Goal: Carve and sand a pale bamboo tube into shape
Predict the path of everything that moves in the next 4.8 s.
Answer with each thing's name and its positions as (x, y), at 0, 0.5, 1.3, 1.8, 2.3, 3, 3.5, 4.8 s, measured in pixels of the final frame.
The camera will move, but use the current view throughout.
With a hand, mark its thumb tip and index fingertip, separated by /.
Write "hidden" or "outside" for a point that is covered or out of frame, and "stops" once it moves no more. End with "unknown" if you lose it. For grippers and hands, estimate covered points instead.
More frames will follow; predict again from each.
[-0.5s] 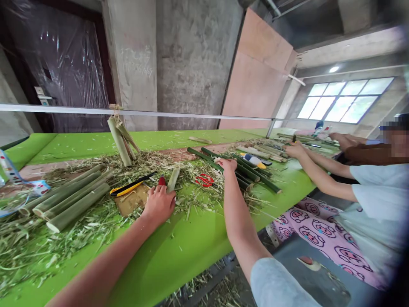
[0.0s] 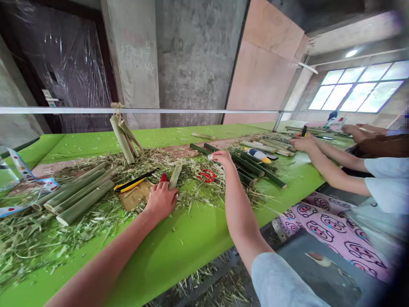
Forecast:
short pale bamboo tube: (175, 176) (175, 176) (179, 163) (188, 161) (179, 162) (173, 157) (172, 158) (170, 161)
yellow and black utility knife: (134, 182) (134, 182) (134, 182) (141, 178) (132, 174) (153, 167) (151, 167) (150, 171)
left hand: (175, 196)/(175, 193) (173, 195)/(174, 193) (170, 183)/(166, 178) (138, 183)/(135, 180) (133, 179)/(134, 180) (152, 174)/(151, 161) (149, 173)/(152, 165) (147, 177)/(145, 180)

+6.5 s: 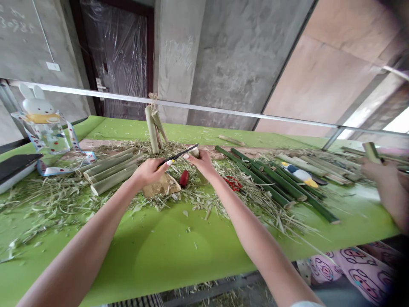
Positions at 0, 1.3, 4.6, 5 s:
short pale bamboo tube: (196, 155) (201, 165) (202, 171) (202, 171)
tan and black sandpaper sheet: (162, 187) (162, 187) (87, 173) (90, 174)
left hand: (170, 164)/(165, 170) (172, 165)/(166, 171) (130, 178)/(131, 172) (134, 180)/(131, 170)
right hand: (184, 155)/(191, 160) (186, 155)/(194, 160) (193, 153)/(204, 146) (183, 157)/(192, 148)

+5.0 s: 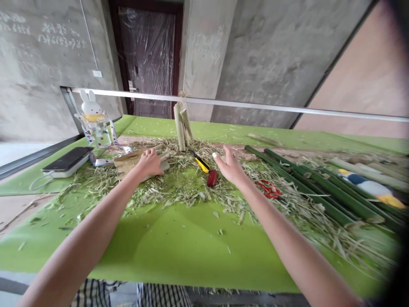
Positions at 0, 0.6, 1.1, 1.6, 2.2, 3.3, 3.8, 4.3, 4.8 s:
tan and black sandpaper sheet: (128, 165) (128, 165) (120, 161) (169, 141) (180, 150) (228, 119) (226, 125) (224, 127) (221, 130)
pale bamboo tube with slanted end: (160, 167) (203, 159) (219, 149) (212, 145) (199, 157) (252, 136) (242, 141) (236, 144) (228, 148)
left hand: (164, 173)/(161, 164) (192, 166)/(192, 153) (155, 165)/(151, 159) (154, 132)/(150, 118) (185, 147)/(187, 147) (236, 117)/(223, 117) (233, 125)/(223, 125) (228, 129)/(223, 127) (229, 121)/(218, 122)
right hand: (214, 155)/(223, 145) (198, 175)/(197, 163) (208, 160)/(214, 158) (202, 162)/(206, 152) (193, 173)/(197, 167) (225, 153)/(228, 148) (221, 162)/(222, 154) (214, 164)/(217, 158) (217, 162)/(217, 159)

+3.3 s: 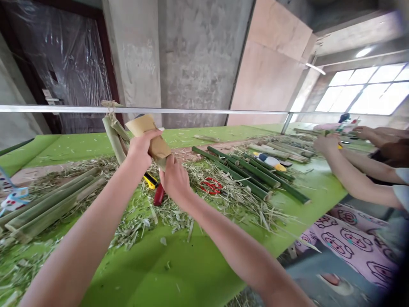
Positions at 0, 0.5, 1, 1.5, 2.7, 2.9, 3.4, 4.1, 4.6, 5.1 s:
tan and black sandpaper sheet: (148, 136) (148, 142) (144, 146) (142, 150) (143, 155) (141, 146) (137, 153) (131, 144) (127, 131) (137, 131)
pale bamboo tube with slanted end: (160, 158) (159, 165) (156, 169) (158, 170) (159, 181) (161, 168) (156, 179) (156, 161) (152, 168) (153, 162)
left hand: (162, 131)/(153, 132) (162, 139)/(154, 140) (158, 144)/(154, 142) (156, 136)/(148, 138) (161, 147)/(154, 146) (163, 144)/(152, 144) (160, 149)/(156, 147) (149, 131)/(150, 140) (135, 121)/(147, 132) unknown
right hand: (163, 170)/(165, 163) (161, 180)/(161, 170) (150, 187)/(153, 179) (157, 181)/(157, 178) (148, 192)/(152, 186) (161, 180)/(163, 176) (146, 195)/(152, 187) (164, 176)/(165, 170) (146, 191)/(151, 185) (162, 175)/(165, 169)

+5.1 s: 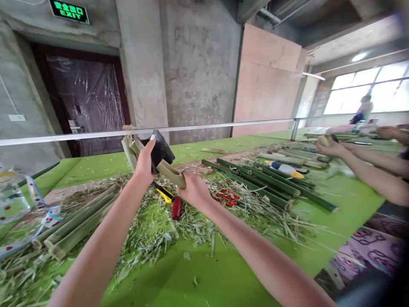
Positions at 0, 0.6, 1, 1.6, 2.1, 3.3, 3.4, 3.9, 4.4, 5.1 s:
tan and black sandpaper sheet: (163, 147) (167, 148) (168, 154) (166, 165) (162, 167) (160, 167) (162, 166) (160, 170) (160, 171) (173, 165)
pale bamboo tube with slanted end: (171, 174) (179, 167) (184, 171) (178, 178) (171, 175) (173, 169) (175, 169) (172, 168) (177, 179) (180, 176)
right hand: (180, 186)/(182, 179) (182, 178)/(188, 172) (182, 181)/(185, 166) (178, 186)/(178, 164) (180, 186)/(170, 169) (182, 188)/(181, 159) (182, 187)/(184, 159) (176, 187)/(187, 160) (172, 176)/(174, 168) (175, 179)/(180, 186)

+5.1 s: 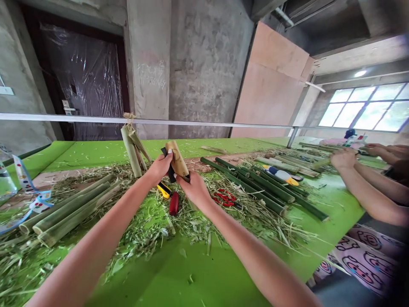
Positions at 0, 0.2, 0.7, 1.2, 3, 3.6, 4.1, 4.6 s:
tan and black sandpaper sheet: (176, 161) (173, 162) (172, 161) (174, 165) (185, 158) (181, 157) (195, 163) (197, 170)
pale bamboo tube with slanted end: (181, 173) (183, 180) (183, 186) (181, 178) (194, 184) (182, 189) (181, 190) (181, 192)
left hand: (174, 152)/(174, 158) (174, 158)/(172, 160) (172, 162)/(169, 164) (172, 166)/(173, 164) (178, 170)/(181, 169) (184, 168)/(185, 166) (191, 180)/(194, 170) (194, 188)/(198, 177)
right hand: (177, 176)/(180, 183) (174, 177)/(179, 186) (171, 180)/(176, 189) (177, 181)/(184, 174) (184, 174)/(189, 169) (177, 179)/(176, 170) (202, 160)/(198, 149) (206, 164)/(203, 162)

